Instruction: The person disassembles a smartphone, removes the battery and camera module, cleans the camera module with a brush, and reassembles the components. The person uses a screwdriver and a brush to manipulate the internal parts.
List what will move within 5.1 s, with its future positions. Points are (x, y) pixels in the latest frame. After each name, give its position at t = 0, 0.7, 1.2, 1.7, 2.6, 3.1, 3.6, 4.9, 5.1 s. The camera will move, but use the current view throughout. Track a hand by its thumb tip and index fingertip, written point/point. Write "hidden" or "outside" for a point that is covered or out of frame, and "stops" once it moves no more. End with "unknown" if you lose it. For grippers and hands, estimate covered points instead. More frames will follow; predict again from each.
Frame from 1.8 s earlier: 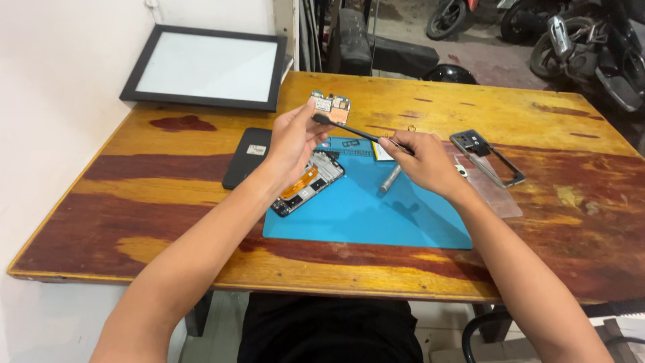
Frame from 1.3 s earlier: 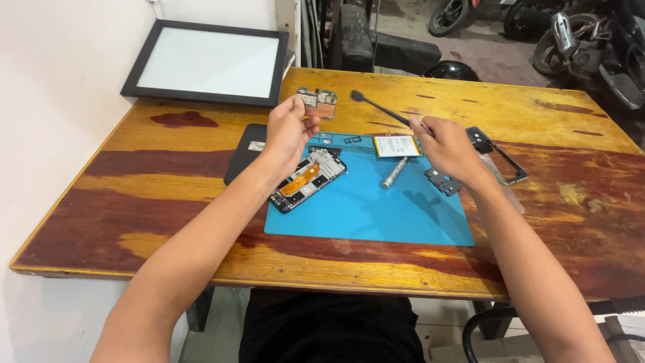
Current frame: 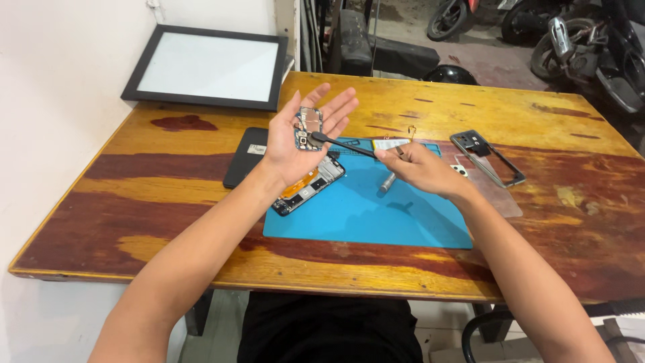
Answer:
phone motherboard: (308, 129) (317, 131) (318, 136) (314, 133) (334, 166) (344, 183) (361, 173) (373, 169) (386, 153)
black cleaning brush: (356, 148) (358, 131) (361, 155) (359, 154) (364, 179) stops
open phone chassis with orange flex cable: (308, 185) (308, 185) (308, 185) (308, 185) (308, 185) (308, 185) (308, 185) (321, 181) (327, 180)
thin metal pry tool: (401, 152) (399, 139) (414, 154) (410, 155) hidden hidden hidden hidden hidden
left hand: (298, 89)/(329, 85) (298, 89)/(340, 93) (298, 92)/(341, 95) (296, 93)/(334, 94) (318, 104)/(334, 117) (354, 112)/(378, 158) (333, 135)/(319, 128) (346, 165)/(353, 159) (352, 165)/(360, 149)
right hand: (377, 154)/(402, 174) (378, 143)/(392, 168) (385, 158)/(410, 178) (382, 160)/(402, 181) (382, 172)/(397, 152) (341, 200)/(356, 168) (365, 169)/(373, 152) (371, 188)/(380, 164) (384, 160)/(390, 146)

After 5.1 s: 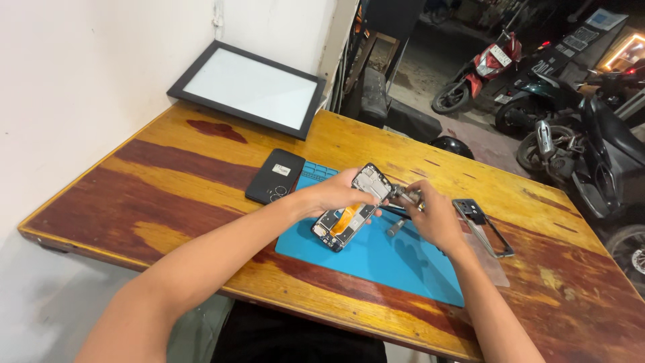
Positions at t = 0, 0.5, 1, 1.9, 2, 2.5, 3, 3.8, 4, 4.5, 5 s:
phone motherboard: (405, 196) (415, 177) (399, 183) (403, 187) (399, 187) (386, 191) (377, 187) (373, 178) stops
thin metal pry tool: hidden hidden (423, 189) (417, 193) (416, 194) (411, 201) (398, 200) (388, 200) (386, 200) (387, 200) (389, 205)
left hand: (380, 200)/(386, 187) (368, 163)/(392, 192) (368, 160)/(398, 186) (372, 165)/(400, 190) (370, 163)/(401, 192) (375, 164)/(407, 184) (370, 166)/(392, 178) (373, 172)/(389, 180) (373, 181)/(392, 179) (376, 178)/(392, 180) (375, 183)/(383, 192)
right hand: (402, 202)/(410, 190) (417, 184)/(423, 177) (406, 193)/(414, 193) (407, 192)/(403, 188) (402, 196)/(400, 189) (396, 202)/(397, 198) (389, 204)/(387, 186) (384, 205)/(385, 180) (383, 205)/(386, 180) (386, 205)/(385, 182) (387, 210)/(387, 182)

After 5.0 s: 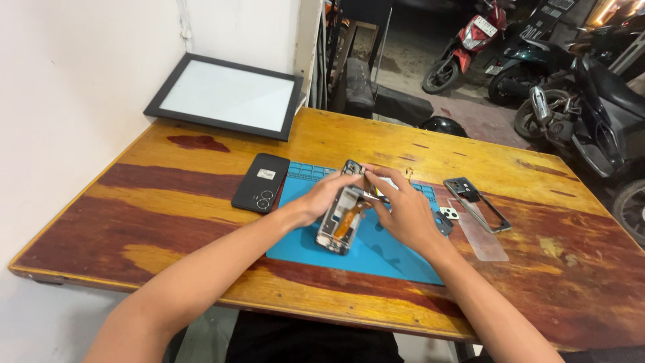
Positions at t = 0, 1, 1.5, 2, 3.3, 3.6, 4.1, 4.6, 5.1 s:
phone motherboard: (354, 171) (358, 171) (361, 174) (362, 173) (361, 175) (368, 180) stops
open phone chassis with orange flex cable: (343, 208) (347, 202) (350, 206) (351, 205) (351, 207) (355, 211) stops
thin metal pry tool: (373, 197) (388, 191) (387, 191) (387, 179) (391, 169) (402, 170) stops
left hand: (357, 175)/(368, 184) (364, 172)/(368, 180) (370, 179)/(375, 179) (370, 178)/(372, 182) (374, 181)/(381, 180) (382, 190)/(386, 186) (384, 194)/(388, 193) (386, 193)/(386, 174) (384, 193)/(381, 165)
right hand: (372, 201)/(368, 173) (368, 190)/(378, 169) (373, 192)/(372, 187) (376, 185)/(381, 190) (382, 176)/(377, 187) (387, 172)/(391, 191) (387, 176)/(392, 194) stops

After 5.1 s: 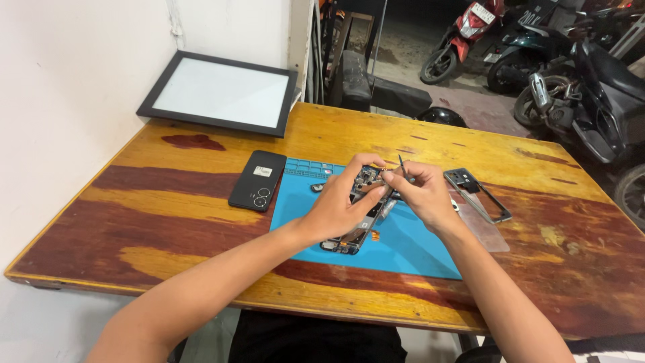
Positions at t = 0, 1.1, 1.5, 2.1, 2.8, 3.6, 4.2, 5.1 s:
thin metal pry tool: (402, 167) (401, 165) (390, 184) (398, 171) (399, 173) (396, 175) (395, 174) (403, 173)
left hand: (383, 190)/(380, 161) (375, 182)/(366, 155) (373, 183)/(362, 161) (376, 186)/(366, 164) (378, 184)/(366, 163) (378, 182)/(365, 165) stops
right hand: (387, 176)/(390, 188) (390, 174)/(383, 181) (383, 203)/(380, 193) (388, 183)/(383, 183) stops

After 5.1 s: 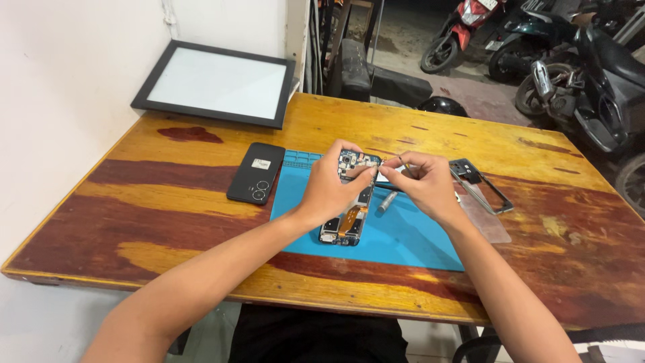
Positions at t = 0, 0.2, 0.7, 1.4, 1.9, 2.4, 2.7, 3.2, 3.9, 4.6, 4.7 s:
phone motherboard: (359, 165) (360, 166) (362, 165) (364, 166) (363, 164) (363, 164) (366, 165) (370, 168) (364, 176) (342, 162) (342, 159)
open phone chassis with orange flex cable: (350, 199) (350, 199) (351, 198) (352, 199) (351, 197) (352, 197) (354, 196) (353, 199) (367, 212) (359, 189) (361, 189)
thin metal pry tool: (403, 164) (402, 164) (399, 165) (399, 164) (400, 165) (400, 162) (397, 162) (397, 168) (391, 173) (384, 178) (378, 176)
left hand: (373, 171)/(360, 154) (373, 173)/(361, 154) (375, 176)/(362, 154) (375, 173)/(363, 153) (375, 175)/(363, 155) (375, 172)/(363, 149) (376, 195)/(365, 146) (364, 184)/(368, 150) (366, 175)/(364, 164) (337, 151)/(343, 152) (348, 153)/(345, 152)

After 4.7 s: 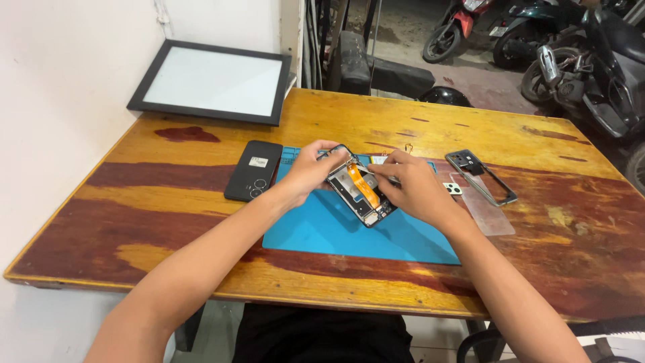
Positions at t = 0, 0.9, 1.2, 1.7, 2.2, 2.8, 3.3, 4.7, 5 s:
phone motherboard: (338, 156) (341, 153) (341, 154) (342, 152) (340, 153) (340, 152) (344, 159) (357, 165) (350, 160)
thin metal pry tool: (374, 172) (373, 167) (373, 166) (374, 164) (371, 164) (368, 165) (389, 164) (394, 153) (391, 164)
left hand: (344, 150)/(342, 149) (358, 162)/(345, 142) (356, 168)/(345, 139) (359, 173)/(346, 139) (358, 169)/(346, 136) (356, 169)/(344, 136) (355, 173)/(356, 140) (375, 180)/(373, 143) (370, 167)/(362, 142)
right hand: (379, 181)/(369, 167) (381, 176)/(373, 164) (381, 173)/(375, 161) (380, 173)/(376, 158) (377, 173)/(378, 163) (378, 171)/(374, 163) (382, 171)/(384, 164) (380, 163)/(380, 159) (382, 175)/(378, 173)

